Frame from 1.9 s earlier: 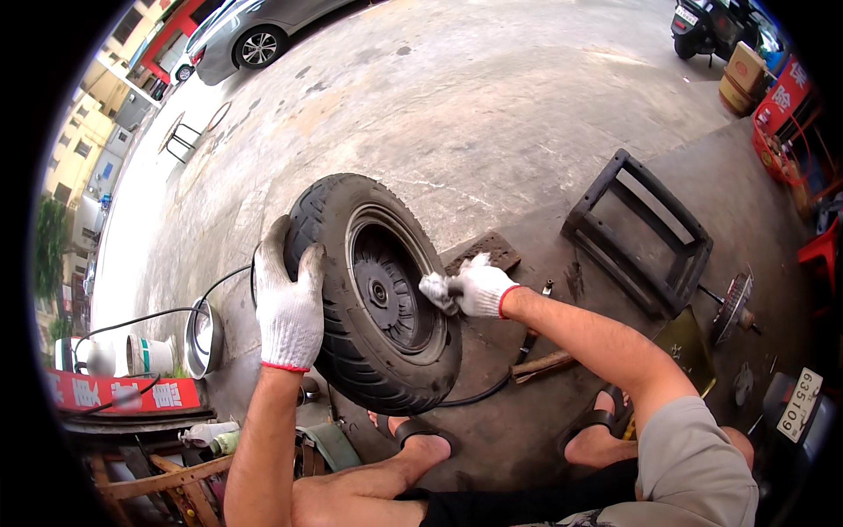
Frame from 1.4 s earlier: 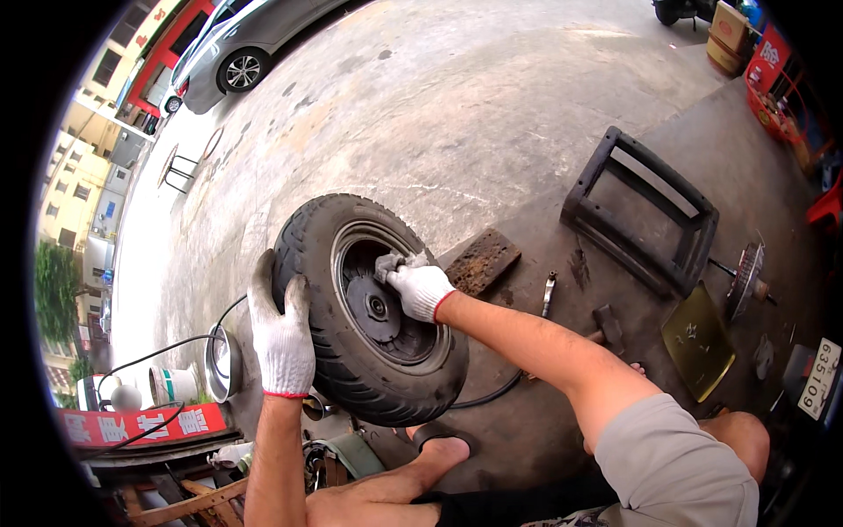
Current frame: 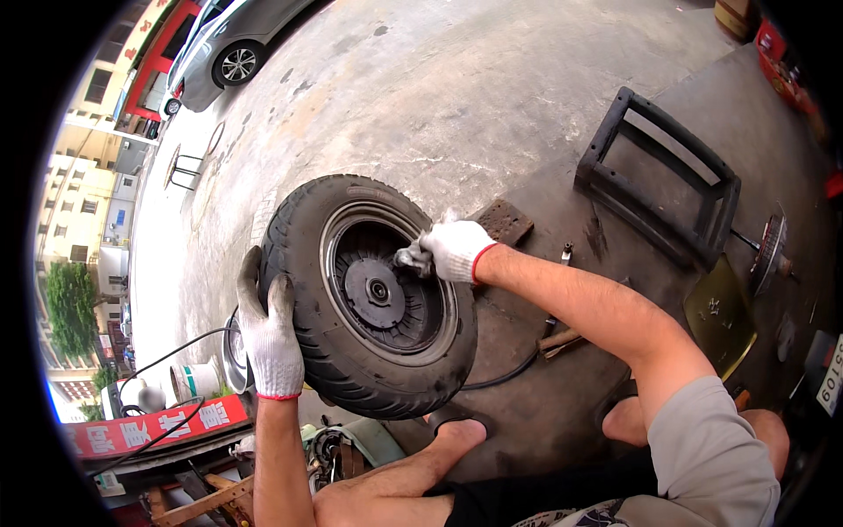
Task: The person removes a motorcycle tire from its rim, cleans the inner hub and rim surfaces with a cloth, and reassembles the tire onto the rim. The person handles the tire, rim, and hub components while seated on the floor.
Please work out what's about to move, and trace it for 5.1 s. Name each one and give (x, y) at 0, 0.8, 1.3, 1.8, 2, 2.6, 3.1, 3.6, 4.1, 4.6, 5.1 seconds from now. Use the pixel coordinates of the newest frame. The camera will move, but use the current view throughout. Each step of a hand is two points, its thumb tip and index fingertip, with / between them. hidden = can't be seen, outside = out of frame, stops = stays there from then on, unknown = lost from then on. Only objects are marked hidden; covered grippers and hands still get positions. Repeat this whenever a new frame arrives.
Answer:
motorcycle wheel with black tire: (370, 294) (362, 302) (361, 302) (362, 301) (364, 298) (367, 302) (374, 300) (379, 288) stops
dirty gray-white cloth: (415, 256) (423, 265) (419, 272) (381, 221) (408, 227) (547, 403) stops
metal air gun with black hose: (564, 261) (564, 261) (564, 261) (564, 261) (564, 261) (564, 261) (563, 282) (541, 335) (544, 360) (509, 357) (476, 354)
left hand: (279, 279)/(259, 254) (295, 277)/(263, 249) (306, 267)/(269, 238) (307, 265)/(270, 235) (309, 260)/(273, 230) (297, 251)/(267, 230) (298, 249)/(268, 228) (285, 234)/(264, 217) (279, 225)/(261, 216) (295, 213)/(269, 203) (299, 219)/(272, 208)
right hand: (431, 262)/(426, 254) (441, 243)/(436, 236) (434, 294)/(424, 285) (422, 241)/(404, 233) (425, 261)/(410, 254) (552, 338)/(552, 324) (548, 281)/(560, 270) (508, 287)/(496, 284) (504, 337)/(498, 319) (492, 338)/(495, 317) (472, 331)/(477, 317)

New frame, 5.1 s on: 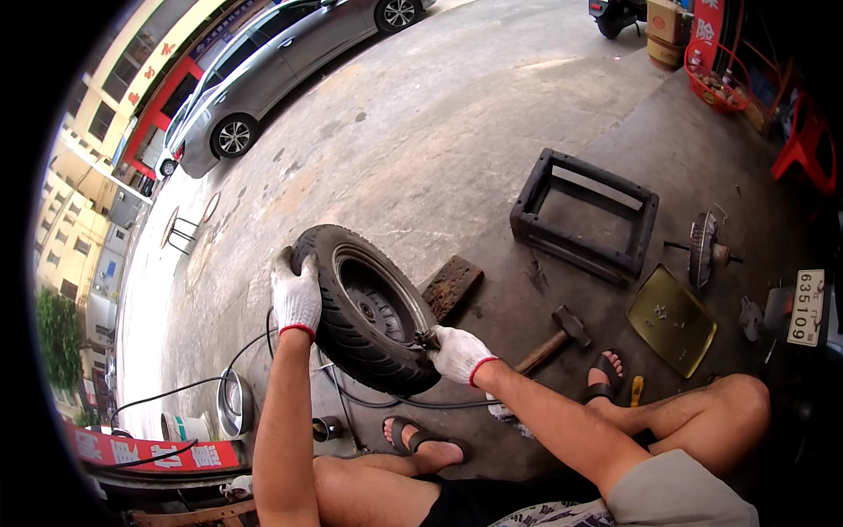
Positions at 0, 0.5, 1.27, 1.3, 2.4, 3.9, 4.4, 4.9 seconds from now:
motorcycle wheel with black tire: (365, 310) (367, 310) (368, 310) (366, 311) (369, 309) (358, 318) (369, 298) (403, 352)
dirty gray-white cloth: (506, 414) (506, 414) (506, 414) (506, 414) (506, 414) (444, 330) (397, 311) (397, 308)
metal air gun with black hose: (429, 341) (436, 315) (436, 331) (434, 331) (412, 310) (520, 292) stops
left hand: (309, 256)/(288, 250) (307, 257)/(287, 251) (306, 258)/(286, 250) (306, 258)/(285, 250) (321, 252)/(296, 243) (317, 280)/(290, 266) (386, 361)/(331, 321) (353, 334)/(336, 315)
right hand: (434, 344)/(438, 335) (433, 326)/(436, 312) (433, 336)/(437, 324) (431, 338)/(434, 327) (421, 319)/(424, 311) (457, 329)/(453, 320) (404, 320)/(399, 311) (397, 326)/(403, 335)

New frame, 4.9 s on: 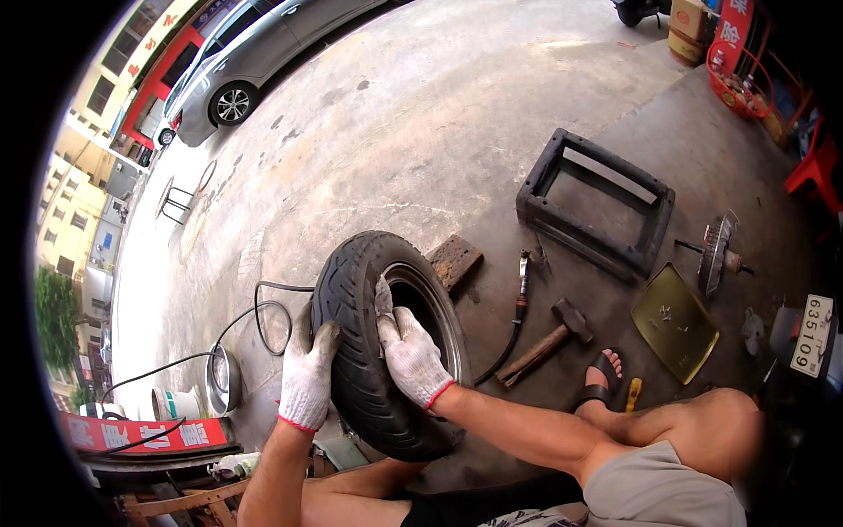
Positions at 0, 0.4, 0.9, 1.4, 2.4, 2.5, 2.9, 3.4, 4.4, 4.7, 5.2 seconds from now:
motorcycle wheel with black tire: (390, 345) (393, 351) (360, 289) (351, 275) (359, 272) (358, 273) (356, 274) stops
dirty gray-white cloth: (385, 300) (394, 317) (376, 271) (372, 232) (393, 256) (399, 280) (400, 242) (423, 272) (387, 235) (432, 252) (434, 252)
left hand: (335, 327)/(319, 302) (357, 335)/(320, 299) (325, 247)/(291, 227) (322, 218)/(296, 212) (332, 214)/(298, 205) (329, 216)/(298, 209) (331, 215)/(297, 207) (321, 221)/(291, 211) stops
right hand: (385, 316)/(391, 325) (391, 325)/(394, 331) (394, 248)/(393, 251) (388, 255)/(375, 240) (408, 278)/(395, 269) (414, 296)/(400, 290) (425, 263)/(413, 251) (440, 275)/(433, 268) (404, 240)/(405, 224) (448, 249)/(448, 236) (449, 248)/(456, 239)

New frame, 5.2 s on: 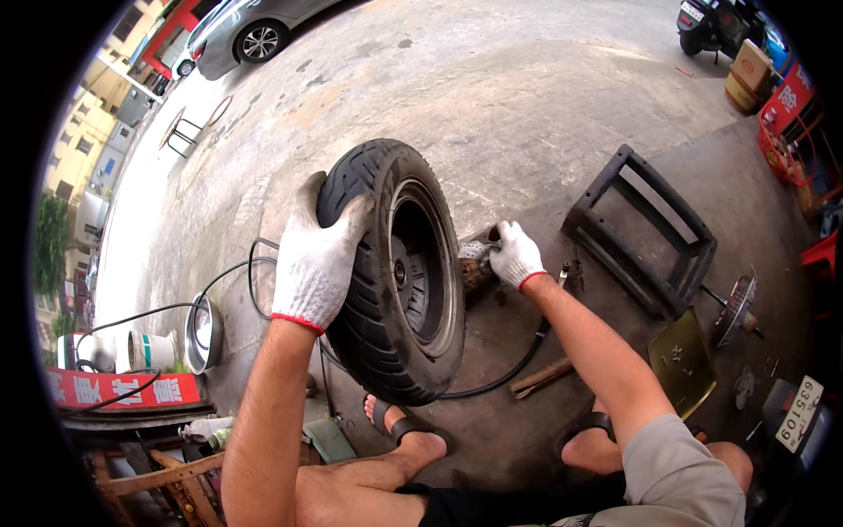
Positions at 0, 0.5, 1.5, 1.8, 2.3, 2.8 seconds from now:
dirty gray-white cloth: (478, 250) (437, 238) (507, 258) (419, 196) (443, 271) (426, 235)
right hand: (488, 244)/(496, 235) (433, 239)/(445, 228) (506, 255)/(509, 241) (426, 240)/(423, 223) (460, 284)/(455, 274) (434, 270)/(429, 262)

